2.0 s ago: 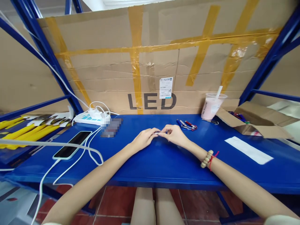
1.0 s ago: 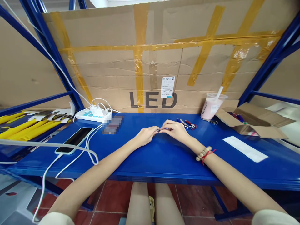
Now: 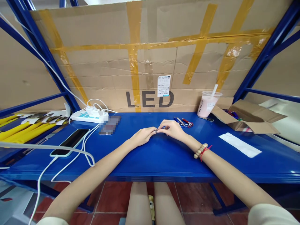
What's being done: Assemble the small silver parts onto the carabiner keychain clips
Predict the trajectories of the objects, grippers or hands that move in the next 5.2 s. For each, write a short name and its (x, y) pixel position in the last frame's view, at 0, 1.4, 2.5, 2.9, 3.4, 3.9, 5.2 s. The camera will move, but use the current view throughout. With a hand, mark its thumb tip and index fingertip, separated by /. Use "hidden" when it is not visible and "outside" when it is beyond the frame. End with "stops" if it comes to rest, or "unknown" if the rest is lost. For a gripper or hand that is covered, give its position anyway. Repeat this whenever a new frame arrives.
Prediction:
left hand: (156, 132)/(158, 133) (156, 132)/(156, 132) (156, 131)/(160, 130) (156, 132)/(159, 131) (156, 133)/(158, 136) (155, 134)/(159, 133) (152, 128)/(155, 127)
right hand: (157, 130)/(158, 131) (157, 130)/(158, 132) (158, 129)/(160, 131) (159, 131)/(161, 134) (158, 132)/(160, 136) (155, 132)/(162, 139) (157, 129)/(156, 126)

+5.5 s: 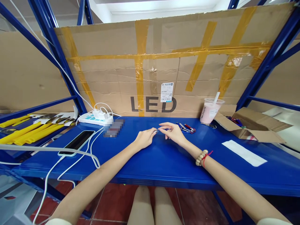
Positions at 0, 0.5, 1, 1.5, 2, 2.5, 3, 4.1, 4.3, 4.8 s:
left hand: (155, 133)/(157, 132) (156, 133)/(157, 132) (155, 133)/(158, 132) (155, 133)/(157, 131) (156, 133)/(158, 132) (156, 133)/(158, 133) (156, 133)/(158, 133) (156, 136)/(157, 137) stops
right hand: (160, 130)/(159, 126) (160, 130)/(159, 125) (159, 130)/(158, 125) (159, 130)/(158, 126) (159, 130)/(158, 127) (159, 132)/(158, 128) (158, 132)/(158, 129) (158, 135)/(158, 135) stops

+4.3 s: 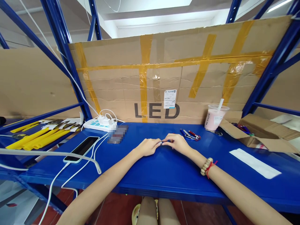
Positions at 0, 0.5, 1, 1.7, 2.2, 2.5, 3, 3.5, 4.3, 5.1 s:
left hand: (160, 144)/(161, 145) (161, 144)/(161, 145) (161, 144)/(162, 146) (161, 144)/(162, 145) (161, 144)/(161, 145) (161, 143)/(162, 144) (162, 143)/(162, 144) (161, 144)/(162, 143) (161, 145)/(160, 147) (161, 139)/(164, 139)
right hand: (161, 143)/(162, 143) (162, 144)/(162, 143) (162, 145)/(163, 144) (162, 143)/(163, 144) (162, 143)/(163, 144) (163, 142)/(164, 143) (163, 141)/(164, 142) (162, 142)/(163, 142) (162, 143)/(165, 145) (163, 137)/(164, 140)

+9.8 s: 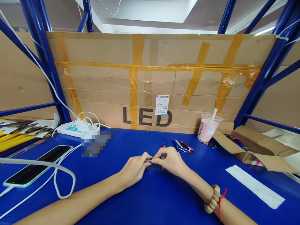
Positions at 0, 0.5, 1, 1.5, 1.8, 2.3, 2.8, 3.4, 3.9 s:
small silver metal part: (149, 161) (151, 157) (151, 154) (151, 156) (151, 157) (151, 160) (150, 159) (151, 157) (152, 156)
left hand: (148, 162)/(150, 163) (150, 158)/(153, 157) (149, 155)/(152, 155) (149, 158)/(151, 157) (150, 159)/(151, 161) (148, 161)/(151, 162) (149, 161)/(151, 161) (151, 159)/(154, 158) (150, 159)/(152, 160)
right hand: (150, 160)/(153, 161) (151, 158)/(154, 160) (152, 156)/(153, 153) (152, 158)/(153, 155) (153, 157)/(152, 157) (152, 157)/(154, 160) stops

